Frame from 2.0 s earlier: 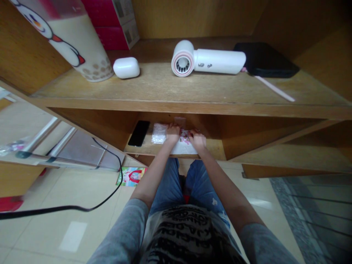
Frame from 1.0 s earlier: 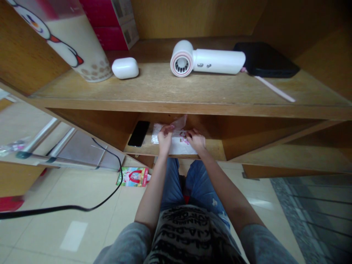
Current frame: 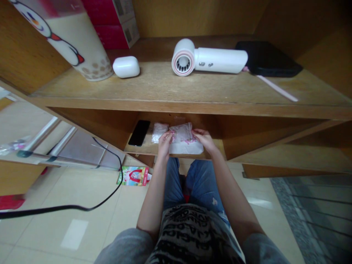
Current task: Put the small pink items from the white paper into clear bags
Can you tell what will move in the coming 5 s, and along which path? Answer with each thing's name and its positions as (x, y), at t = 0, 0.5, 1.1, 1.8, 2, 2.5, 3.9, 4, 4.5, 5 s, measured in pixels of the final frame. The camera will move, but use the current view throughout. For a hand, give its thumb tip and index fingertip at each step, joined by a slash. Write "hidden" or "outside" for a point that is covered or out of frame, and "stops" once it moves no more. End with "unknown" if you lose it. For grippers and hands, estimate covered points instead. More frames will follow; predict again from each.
small clear zip bag: (181, 132) (191, 142) (194, 140) (194, 144) (192, 146) (190, 141) (192, 144) (192, 143) (185, 145) (183, 145)
small pink item: (193, 131) (195, 140) hidden hidden hidden hidden hidden hidden hidden hidden
left hand: (173, 133)/(173, 133) (190, 140)/(190, 140) (191, 143)/(192, 146) (188, 147)/(190, 150) (189, 147)/(190, 150) (182, 142)/(182, 139) (182, 142)/(186, 141) (184, 143)/(188, 144) (182, 142)/(179, 136) (179, 142)/(180, 138)
right hand: (192, 131)/(191, 132) (196, 140)/(195, 142) (194, 145)/(193, 146) (201, 144)/(198, 142) (196, 146)/(190, 145) (193, 142)/(189, 140) (201, 138)/(194, 140) (201, 138)/(194, 141) (197, 140)/(191, 145) (190, 140)/(187, 148)

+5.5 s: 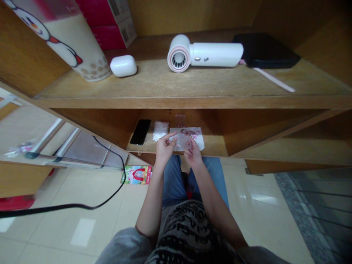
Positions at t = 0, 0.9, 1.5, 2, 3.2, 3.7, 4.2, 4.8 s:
small clear zip bag: (182, 142) (159, 125) (159, 128) stops
left hand: (177, 138)/(177, 133) (159, 122)/(152, 115) (163, 137)/(151, 130) (166, 136)/(149, 129) (167, 127)/(163, 120) (170, 125)/(166, 116) (181, 126)/(181, 124) (181, 127)/(182, 127)
right hand: (190, 136)/(188, 143) (186, 131)/(187, 131) (186, 131)/(187, 131) (186, 131)/(188, 131) (208, 119)/(201, 121) (199, 132)/(198, 130) (199, 131)/(196, 131) (193, 132)/(191, 132)

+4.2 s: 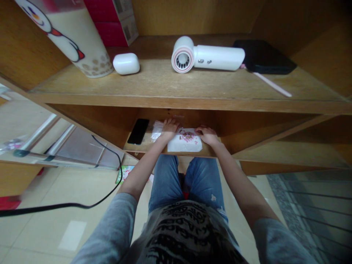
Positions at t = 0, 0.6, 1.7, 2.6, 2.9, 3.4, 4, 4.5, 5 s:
small clear zip bag: (179, 120) (179, 120) (177, 122) (180, 127) (181, 130) (181, 130) (184, 134) (188, 138) (189, 139)
small pink item: hidden hidden (198, 137) (197, 133) (194, 133) (194, 132) (192, 132) hidden hidden
left hand: (180, 126)/(179, 125) (180, 128)/(180, 128) (178, 125)/(179, 125) (170, 127)/(173, 129) (174, 129)/(172, 130) (174, 129)/(172, 130) (176, 130)/(172, 127) (190, 134)/(188, 137) (188, 135)/(189, 138)
right hand: (197, 132)/(195, 132) (192, 133)/(189, 133) (197, 139)/(196, 139) (198, 135)/(195, 133) (195, 134)/(192, 133) (196, 131)/(193, 131) (193, 133)/(192, 134) (190, 137)/(189, 139) (193, 137)/(191, 137)

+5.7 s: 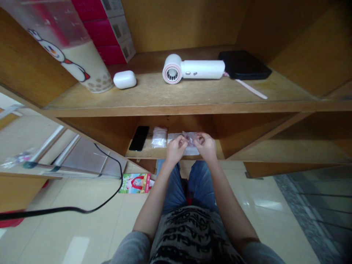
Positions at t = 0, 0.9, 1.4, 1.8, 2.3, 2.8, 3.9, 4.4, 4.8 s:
small clear zip bag: (189, 141) (188, 140) (189, 143) (188, 141) (189, 140) (188, 139) (185, 141) (173, 132) (158, 132)
left hand: (185, 141)/(186, 144) (180, 141)/(180, 142) (179, 143)/(181, 142) (179, 144)/(179, 142) (182, 145)/(181, 141) (184, 145)/(184, 140) (181, 138)/(183, 131) (171, 133)/(167, 126) (158, 135)/(148, 127)
right hand: (195, 138)/(194, 136) (189, 140)/(184, 142) (201, 136)/(192, 138) (200, 135)/(190, 135) (199, 136)/(190, 136) (196, 137)/(189, 135) (191, 138)/(189, 140) (195, 135)/(193, 143) (183, 135)/(185, 138)

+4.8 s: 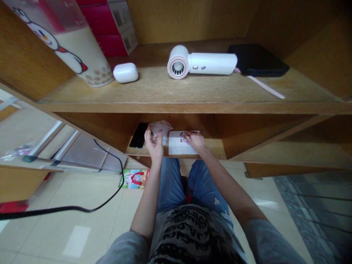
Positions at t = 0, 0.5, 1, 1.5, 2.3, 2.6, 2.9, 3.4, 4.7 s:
small clear zip bag: (160, 130) (158, 131) (160, 132) hidden hidden hidden hidden (161, 138) (162, 140)
left hand: (159, 133)/(149, 124) (166, 138)/(148, 129) (170, 143)/(152, 135) (170, 130)/(164, 121) (167, 134)/(163, 127) (169, 135)/(162, 125) (171, 134)/(165, 124) (167, 141)/(155, 134) (155, 137)/(154, 134)
right hand: (185, 134)/(187, 136) (185, 134)/(186, 134) (185, 135)/(186, 135) (185, 136)/(185, 135) (185, 135)/(185, 135) (185, 134)/(185, 134) (185, 134)/(186, 135) (187, 129)/(188, 134) (201, 130)/(200, 132)

